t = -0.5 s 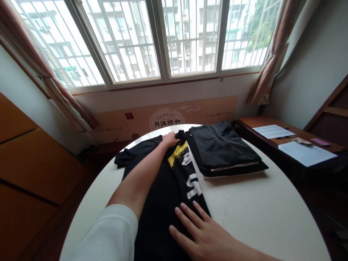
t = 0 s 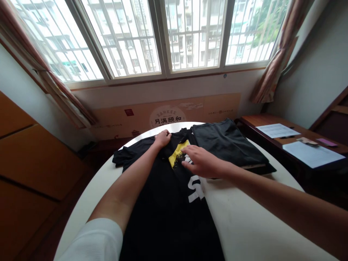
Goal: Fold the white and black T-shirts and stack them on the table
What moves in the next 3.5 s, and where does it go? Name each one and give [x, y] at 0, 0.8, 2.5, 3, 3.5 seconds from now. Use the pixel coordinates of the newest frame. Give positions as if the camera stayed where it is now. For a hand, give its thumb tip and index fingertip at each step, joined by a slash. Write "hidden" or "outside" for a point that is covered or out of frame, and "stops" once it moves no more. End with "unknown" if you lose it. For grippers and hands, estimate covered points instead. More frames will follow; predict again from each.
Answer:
black T-shirt with white and yellow print: [167, 192] [163, 188] [160, 193] [162, 190] [158, 192]
left hand: [170, 134]/[170, 135] [171, 136]/[172, 134] [152, 141]/[151, 142] [160, 140]/[155, 142] [160, 150]/[154, 151]
right hand: [181, 164]/[178, 151] [165, 185]/[168, 163] unknown

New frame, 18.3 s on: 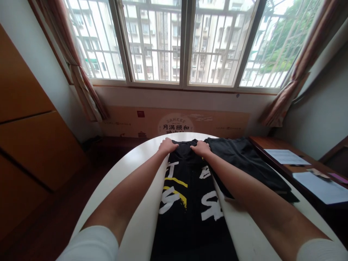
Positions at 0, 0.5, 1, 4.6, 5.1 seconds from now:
black T-shirt with white and yellow print: [189, 197] [188, 190] [191, 192] hidden [191, 213]
left hand: [176, 147]/[171, 142] [170, 142]/[168, 137] [180, 145]/[174, 143] unknown
right hand: [192, 147]/[196, 146] [191, 139]/[192, 137] [188, 137]/[189, 137] unknown

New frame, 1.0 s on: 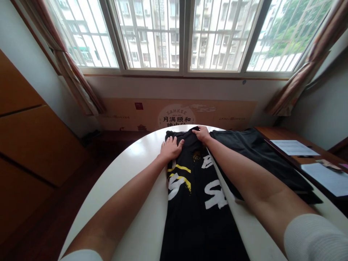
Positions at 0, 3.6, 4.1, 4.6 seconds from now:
black T-shirt with white and yellow print: [196, 190] hidden [200, 224] [191, 187]

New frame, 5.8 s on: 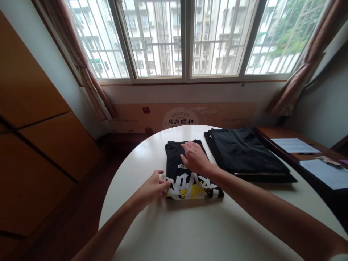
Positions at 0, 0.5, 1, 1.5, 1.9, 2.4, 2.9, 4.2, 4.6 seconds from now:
black T-shirt with white and yellow print: [190, 173] [188, 173] [191, 173] [194, 194] [197, 198] stops
left hand: [176, 180]/[165, 172] [178, 191]/[164, 174] [174, 190]/[167, 177] [167, 223]/[173, 205] [208, 243]/[225, 223] outside/[241, 229] [185, 177]/[182, 164] [174, 163]/[167, 154] [171, 161]/[162, 152]
right hand: [182, 156]/[182, 147] [204, 196]/[202, 176] [217, 190]/[214, 176] [231, 222]/[213, 201] [203, 182]/[192, 170] [173, 174]/[167, 164] [189, 170]/[188, 156] [180, 259]/[166, 215] [199, 190]/[197, 171]

